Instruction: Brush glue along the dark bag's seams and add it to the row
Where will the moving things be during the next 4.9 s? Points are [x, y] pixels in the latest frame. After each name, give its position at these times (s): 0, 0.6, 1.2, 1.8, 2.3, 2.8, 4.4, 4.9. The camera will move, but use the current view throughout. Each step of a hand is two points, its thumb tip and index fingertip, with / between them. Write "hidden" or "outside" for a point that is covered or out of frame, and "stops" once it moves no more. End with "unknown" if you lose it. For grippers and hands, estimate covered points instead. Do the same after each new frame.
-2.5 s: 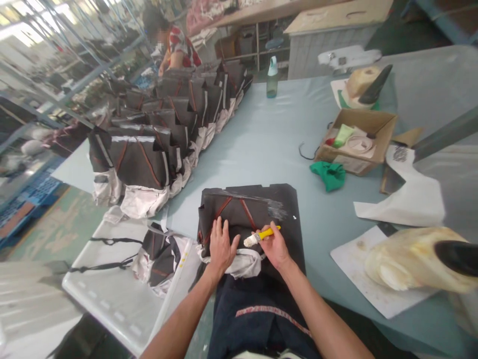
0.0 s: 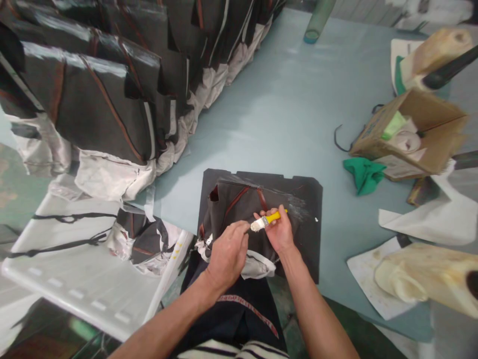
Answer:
yellow-handled glue brush: [269, 219] [267, 217] [266, 219] [390, 304] outside [453, 307] [460, 336] outside
dark bag with brown trim and white lining: [243, 219] [249, 224] [246, 225] [245, 218] [253, 218] [243, 219] [244, 214] [244, 214]
left hand: [242, 234]/[249, 225] [251, 230]/[250, 209] [248, 214]/[232, 196] [266, 215]/[236, 191] [272, 215]/[250, 191] [264, 212]/[241, 193] [263, 213]/[241, 193] unknown
right hand: [281, 203]/[274, 215] [280, 200]/[274, 213] [283, 203]/[270, 213] [450, 306]/[393, 300] outside [459, 298]/[434, 295] [451, 330]/[436, 320] outside/[476, 341]

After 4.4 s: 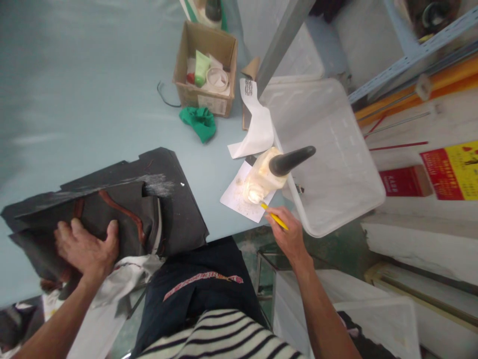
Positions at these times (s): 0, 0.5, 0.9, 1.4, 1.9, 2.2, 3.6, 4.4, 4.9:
yellow-handled glue brush: [272, 214] [282, 212] [289, 217] [281, 215] [280, 210] [269, 219] [282, 213] [132, 195] [2, 209]
dark bag with brown trim and white lining: [93, 237] [94, 237] [94, 237] [94, 237] [93, 239] [92, 239] [95, 237] [120, 241] [108, 249]
right hand: [266, 215]/[263, 213] [283, 211]/[279, 211] [296, 211]/[289, 214] [288, 211]/[283, 212] [290, 210]/[284, 210] [268, 224]/[270, 221] [291, 213]/[287, 213] [122, 185]/[141, 190] outside/[14, 206]

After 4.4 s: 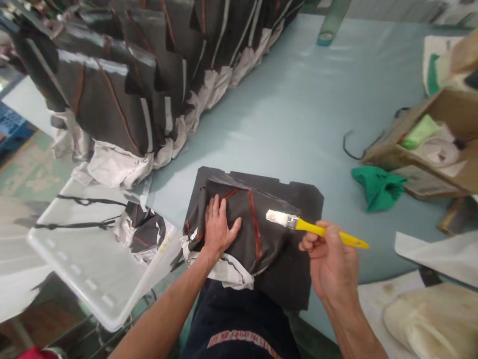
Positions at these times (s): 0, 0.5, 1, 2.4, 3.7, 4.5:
yellow-handled glue brush: [315, 229] [229, 175] [228, 155] [206, 167] [235, 183] [257, 187]
dark bag with brown trim and white lining: [235, 229] [230, 231] [229, 219] [218, 214] stops
left hand: [237, 218]/[224, 199] [236, 220]/[224, 199] [232, 203]/[220, 189] [225, 198]/[221, 188] [227, 199]/[223, 187] [230, 199]/[224, 186]
right hand: [329, 223]/[316, 225] [226, 170]/[230, 175] [223, 153]/[226, 156] [205, 174]/[201, 173] [234, 186]/[229, 186] [254, 191]/[251, 190]

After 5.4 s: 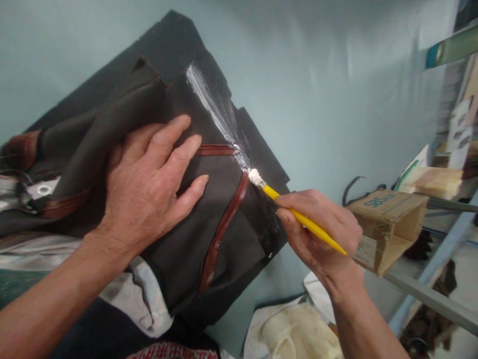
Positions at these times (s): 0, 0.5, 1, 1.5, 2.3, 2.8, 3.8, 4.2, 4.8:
yellow-handled glue brush: [295, 211] [324, 235] [306, 233] [324, 246] [329, 242] [346, 254] [323, 231] [329, 218] [330, 212]
dark bag with brown trim and white lining: [153, 189] [173, 189] [189, 193] [193, 188] [197, 191] [201, 199] [199, 201] [201, 198] [195, 199]
left hand: [203, 176]/[204, 139] [204, 178]/[206, 133] [193, 174]/[221, 128] [191, 176]/[226, 132] [196, 175]/[231, 138] [197, 180]/[239, 161] [200, 181]/[232, 159] [201, 182]/[233, 160] [199, 182]/[227, 159]
right hand: [275, 211]/[273, 207] [298, 226]/[293, 218] [298, 225]/[295, 221] [314, 235]/[311, 233] [320, 230]/[317, 231] [335, 236]/[324, 237] [329, 222]/[315, 228] [324, 204]/[316, 215] [323, 194]/[315, 208]

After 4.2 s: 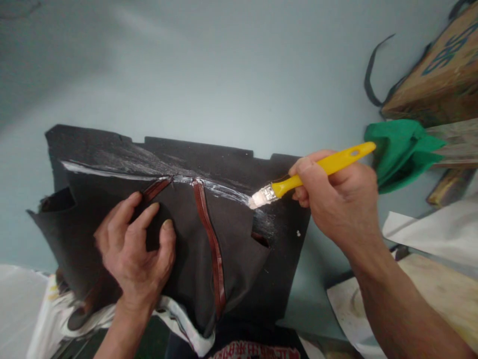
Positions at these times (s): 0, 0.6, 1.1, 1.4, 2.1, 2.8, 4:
yellow-handled glue brush: [310, 176] [299, 171] [244, 141] [253, 145] [183, 144] [175, 201] [137, 224]
dark bag with brown trim and white lining: [157, 249] [155, 251] [156, 248] [155, 251] [160, 255] [147, 261] [135, 263]
left hand: [164, 227]/[158, 201] [165, 227]/[156, 202] [167, 225]/[157, 203] [165, 226]/[154, 204] [163, 226]/[153, 210] [164, 228]/[136, 200] [163, 227]/[120, 198]
right hand: [293, 162]/[291, 182] [278, 155]/[279, 178] [221, 135]/[227, 156] [224, 144]/[229, 164] [153, 146]/[172, 167] [148, 192]/[157, 195] [121, 222]/[133, 213]

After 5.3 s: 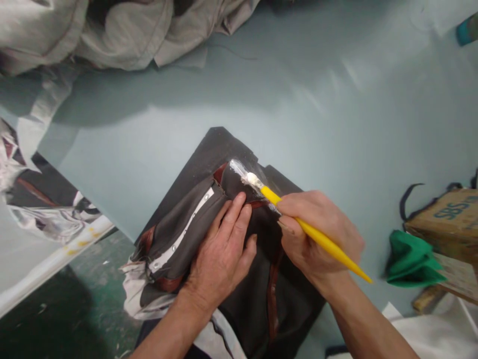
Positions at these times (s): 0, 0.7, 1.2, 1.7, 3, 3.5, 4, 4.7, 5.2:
yellow-handled glue brush: [302, 223] [277, 197] [360, 190] [441, 300] [252, 241] [277, 258] [307, 276] [333, 286] [364, 316]
dark bag with brown trim and white lining: [232, 259] [228, 255] [229, 258] [243, 268] [229, 266] [233, 262] [235, 264] stops
left hand: [248, 232]/[251, 205] [248, 233]/[248, 205] [248, 232]/[249, 206] [245, 233]/[248, 209] [237, 234]/[238, 213] [238, 234]/[241, 209] [244, 238]/[247, 212] [245, 236]/[245, 209] [244, 236]/[244, 210]
right hand: [278, 217]/[272, 213] [253, 189]/[250, 188] [333, 184]/[308, 172] [468, 299]/[415, 278] [244, 249]/[236, 237] [270, 261]/[263, 248] [305, 280]/[297, 265] [330, 287]/[322, 273] [361, 316]/[350, 300]

